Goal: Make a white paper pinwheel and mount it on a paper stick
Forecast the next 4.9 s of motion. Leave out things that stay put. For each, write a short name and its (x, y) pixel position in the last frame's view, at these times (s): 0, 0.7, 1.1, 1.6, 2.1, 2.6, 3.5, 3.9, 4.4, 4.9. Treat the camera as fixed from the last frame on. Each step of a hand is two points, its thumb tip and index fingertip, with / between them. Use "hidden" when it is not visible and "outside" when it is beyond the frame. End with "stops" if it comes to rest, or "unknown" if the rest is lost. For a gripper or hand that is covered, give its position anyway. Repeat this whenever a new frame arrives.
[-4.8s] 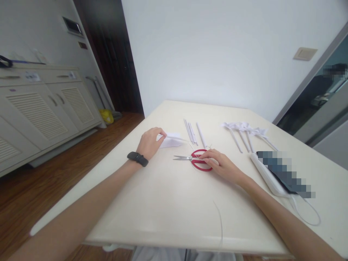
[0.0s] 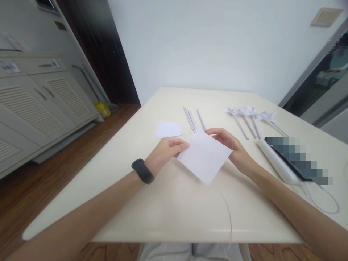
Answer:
white square paper sheet: (204, 156) (201, 156) (201, 157) (206, 161) (204, 158) (206, 148) (200, 150) (200, 152) (203, 149) (204, 148)
left hand: (191, 145)/(191, 150) (190, 142)/(191, 151) (191, 143)/(191, 153) (198, 154)/(198, 162) (197, 152)/(200, 154) (198, 151)/(199, 159) (196, 154)/(197, 157) (196, 150)/(200, 155) (196, 147)/(198, 155) (199, 155)/(202, 160)
right hand: (215, 144)/(209, 136) (211, 147)/(213, 153) (210, 148)/(211, 153) (212, 146)/(214, 151) (213, 145)/(210, 145) (219, 142)/(210, 135) (210, 159)/(194, 151) (210, 159)/(194, 151) (216, 146)/(200, 138) (217, 142)/(206, 130)

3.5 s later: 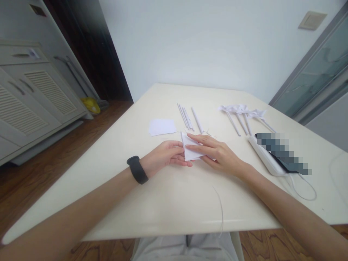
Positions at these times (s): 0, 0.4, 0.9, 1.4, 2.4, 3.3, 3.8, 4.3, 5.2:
left hand: (189, 150)/(190, 154) (188, 146)/(193, 152) (189, 143)/(191, 152) (192, 151)/(195, 156) (187, 145)/(190, 153) (192, 155)/(190, 158) (193, 157)/(192, 162) (192, 163)/(190, 163) (193, 162)/(191, 163)
right hand: (203, 155)/(187, 147) (202, 155)/(187, 148) (209, 142)/(192, 134) (210, 138)/(198, 127) (205, 153)/(186, 147) (196, 159)/(191, 140) (199, 156)/(193, 144) stops

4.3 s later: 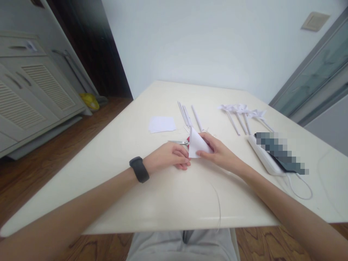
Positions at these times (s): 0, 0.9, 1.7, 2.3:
right hand: (200, 154)/(194, 142) (200, 153)/(195, 142) (201, 143)/(198, 143) (202, 145)/(205, 149)

